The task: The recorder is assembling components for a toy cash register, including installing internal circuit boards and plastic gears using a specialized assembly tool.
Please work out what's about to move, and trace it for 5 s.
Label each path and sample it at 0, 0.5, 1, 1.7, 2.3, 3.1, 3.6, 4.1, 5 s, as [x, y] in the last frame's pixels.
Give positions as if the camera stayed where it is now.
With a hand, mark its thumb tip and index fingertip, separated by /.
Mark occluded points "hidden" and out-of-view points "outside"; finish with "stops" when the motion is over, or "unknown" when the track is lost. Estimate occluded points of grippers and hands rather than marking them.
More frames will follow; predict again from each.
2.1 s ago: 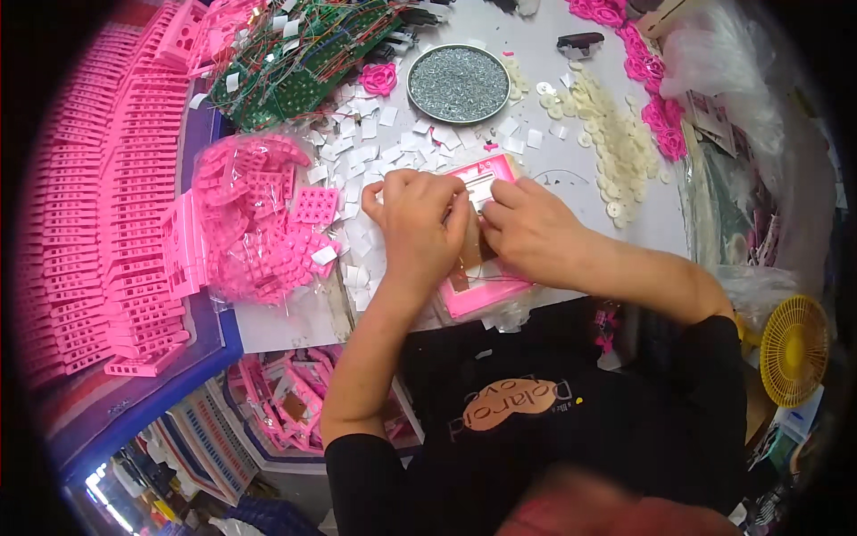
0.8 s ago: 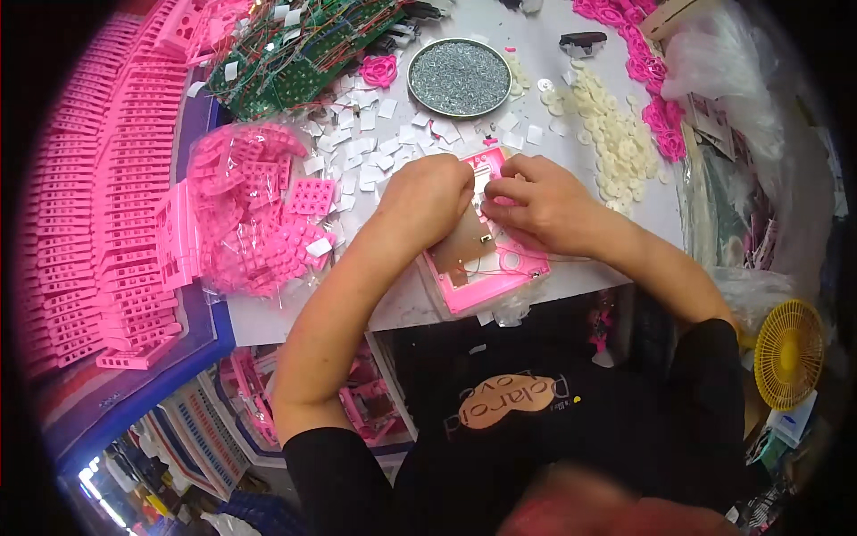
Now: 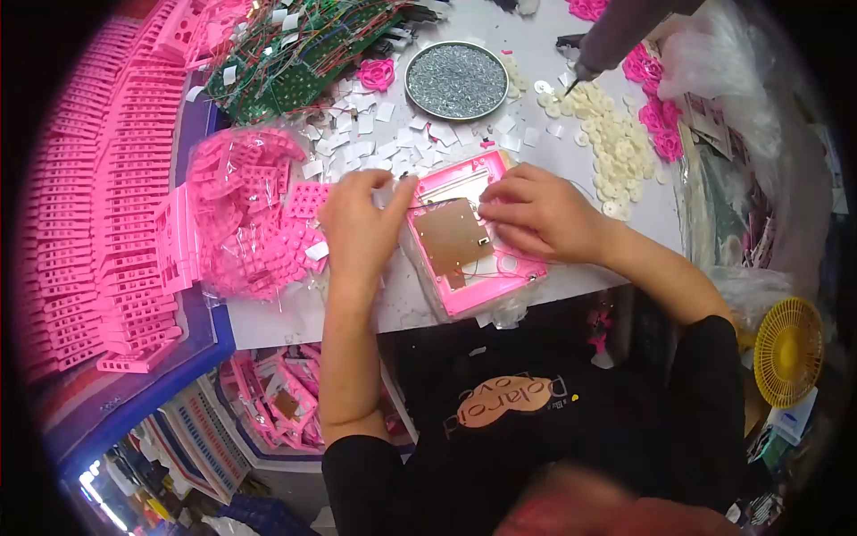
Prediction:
black and grey plastic mechanism: [570, 43] [570, 43] [570, 43] [577, 102] [463, 236] [452, 243] [447, 245] [458, 237] [463, 232]
brown circuit board: [453, 237] [461, 238] [469, 244] [459, 238] [454, 255] [439, 216] stops
left hand: [401, 184]/[390, 182] [443, 202]/[438, 197] [457, 220]/[458, 212] [434, 224]/[433, 218] [435, 220]/[431, 213] [429, 237]/[437, 224] [442, 225]/[433, 218] [445, 219]/[435, 216] [467, 103]/[458, 99]
right hand: [507, 232]/[489, 214] [481, 211]/[478, 196] [486, 229]/[461, 205] [585, 69]/[582, 59] [477, 225]/[477, 185] [488, 249]/[454, 221] [482, 251]/[463, 225] [494, 246]/[465, 214] [589, 144]/[594, 88]

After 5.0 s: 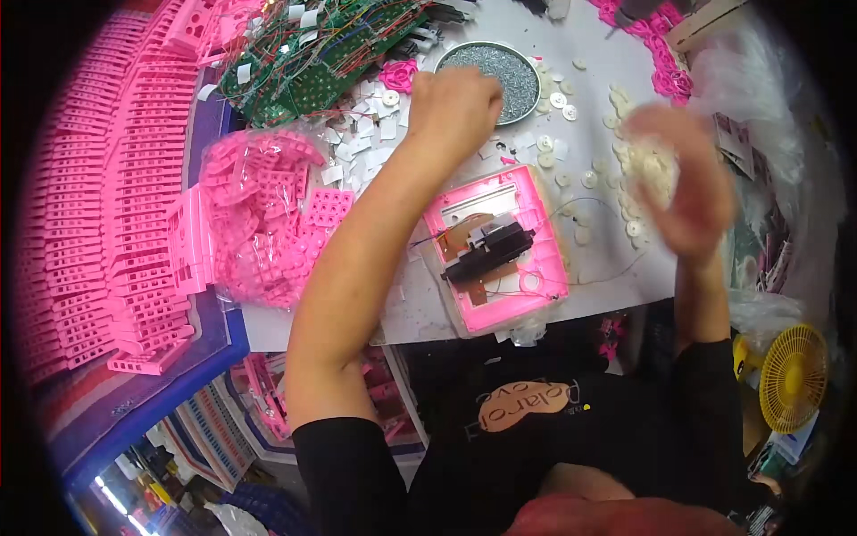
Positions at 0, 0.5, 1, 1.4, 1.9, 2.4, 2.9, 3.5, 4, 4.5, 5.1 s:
black and grey plastic mechanism: [487, 251] [487, 251] [487, 251] [504, 241] [484, 255] [485, 261] [493, 255] [491, 261] [491, 202] [479, 198] [484, 199]
electric screwdriver: [635, 11] [613, 37] [730, 96] [725, 335] [682, 284] [628, 276] [629, 337] [621, 160] outside outside [627, 17]
left hand: [498, 110]/[488, 104] [498, 92]/[486, 92] [523, 135]/[510, 137] [500, 282]/[503, 273] [481, 280]/[458, 251] [487, 284]/[465, 254] [493, 287]/[471, 256] [486, 285]/[470, 254] [486, 262]/[449, 206] [484, 259]/[462, 206] [487, 97]/[480, 94]
right hand: [629, 173]/[644, 118] [611, 17]/outside [634, 121]/[620, 58] [608, 372]/[609, 311] [531, 299]/[537, 250] [503, 300]/[511, 251] [504, 331]/[514, 294] [514, 306]/[458, 202] [497, 184]/[527, 194] [518, 210]/[503, 182] [598, 25]/outside

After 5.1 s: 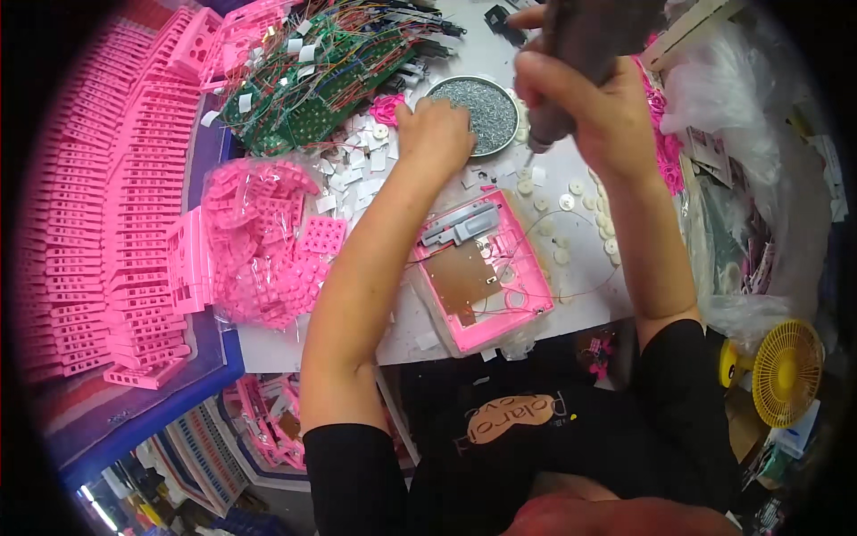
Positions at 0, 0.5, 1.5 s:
electric screwdriver: [587, 47] [586, 60] [695, 235]
left hand: [466, 131]/[460, 128] [474, 122]/[460, 130] [496, 282]/[497, 275]
right hand: [553, 62]/[548, 17] [523, 96]/[517, 57] [577, 284]/[592, 226]

